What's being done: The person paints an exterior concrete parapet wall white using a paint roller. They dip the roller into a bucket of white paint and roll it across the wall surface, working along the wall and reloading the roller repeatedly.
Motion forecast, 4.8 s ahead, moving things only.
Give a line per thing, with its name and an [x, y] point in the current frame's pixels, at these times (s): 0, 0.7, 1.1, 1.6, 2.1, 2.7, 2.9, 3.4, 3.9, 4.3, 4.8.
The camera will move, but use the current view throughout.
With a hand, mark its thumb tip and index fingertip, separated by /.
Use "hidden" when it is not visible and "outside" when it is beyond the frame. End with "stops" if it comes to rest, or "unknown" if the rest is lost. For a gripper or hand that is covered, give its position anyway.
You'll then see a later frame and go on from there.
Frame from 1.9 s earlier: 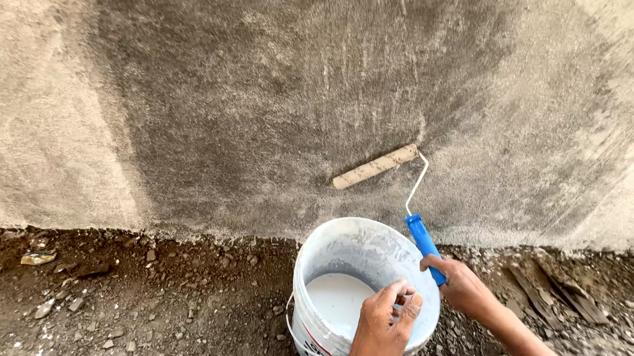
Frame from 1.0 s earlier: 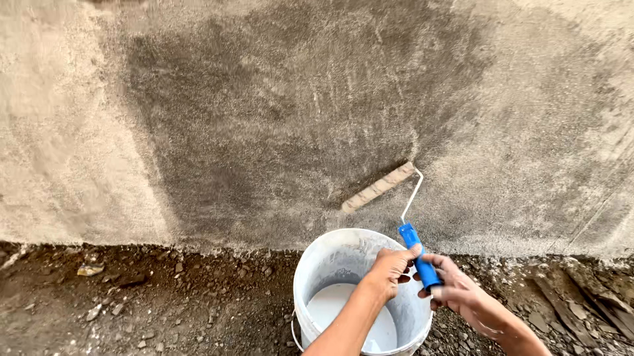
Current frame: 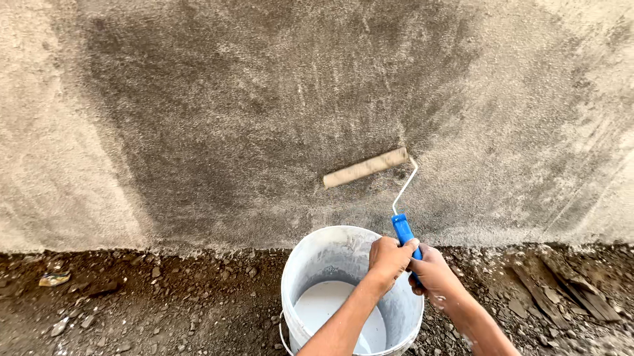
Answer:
paint roller with blue handle: [373, 165] [391, 91] outside [388, 153] [420, 13] [370, 161] [372, 160] [428, 29] [404, 166] [403, 169] [332, 104]
left hand: [415, 242]/[407, 261] [394, 313]/[385, 283] [388, 303]/[381, 276] [393, 285]/[397, 275] [391, 313]/[395, 288] [392, 254]/[379, 246] [419, 251]/[396, 250] [452, 141]/[438, 158] [445, 238]/[447, 249] [447, 235]/[456, 250] [398, 180]/[410, 191]
right hand: [402, 257]/[404, 257] [419, 191]/[421, 198] [427, 117]/[437, 92] [419, 238]/[415, 246] [433, 130]/[440, 114] [382, 242]/[379, 235] [397, 241]/[390, 230] [431, 146]/[432, 135] [441, 249]/[433, 239] [450, 253]/[446, 236] [411, 194]/[405, 171]

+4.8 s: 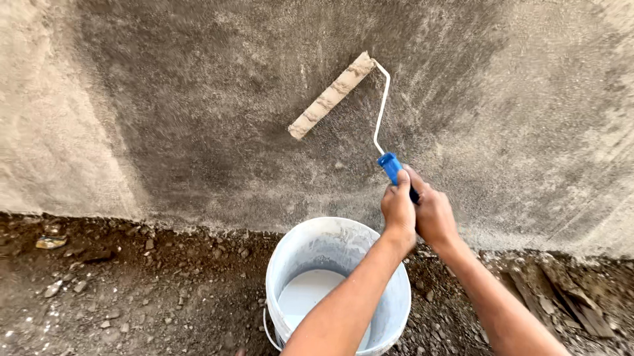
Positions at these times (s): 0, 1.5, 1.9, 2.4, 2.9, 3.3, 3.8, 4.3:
paint roller with blue handle: [339, 89] [44, 13] [147, 57] [356, 131] [280, 135] [119, 159] [193, 166] [355, 144]
left hand: [401, 176]/[413, 188] [166, 46]/[192, 51] [246, 98]/[268, 106] [423, 171]/[439, 178] [356, 167]/[373, 173] [200, 167]/[210, 168] [268, 169]/[282, 167] [425, 180]/[438, 189]
right hand: [413, 194]/[409, 168] [147, 58]/[157, 58] [248, 122]/[237, 104] [452, 203]/[442, 173] [378, 196]/[364, 168] [204, 178]/[205, 170] [276, 179]/[270, 165] [448, 203]/[437, 181]

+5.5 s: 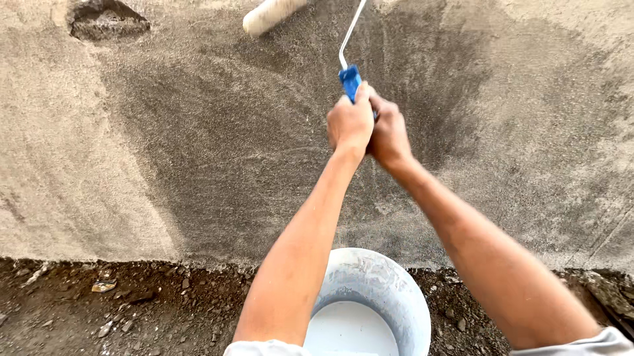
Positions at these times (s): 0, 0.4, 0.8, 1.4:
paint roller with blue handle: [279, 8] [357, 115] [412, 189] [434, 61]
left hand: [363, 84]/[362, 107] [409, 193]/[406, 208] [453, 261]/[444, 280] [461, 160]/[448, 183]
right hand: [361, 103]/[353, 94] [410, 218]/[409, 194] [445, 283]/[451, 265] [452, 182]/[452, 164]

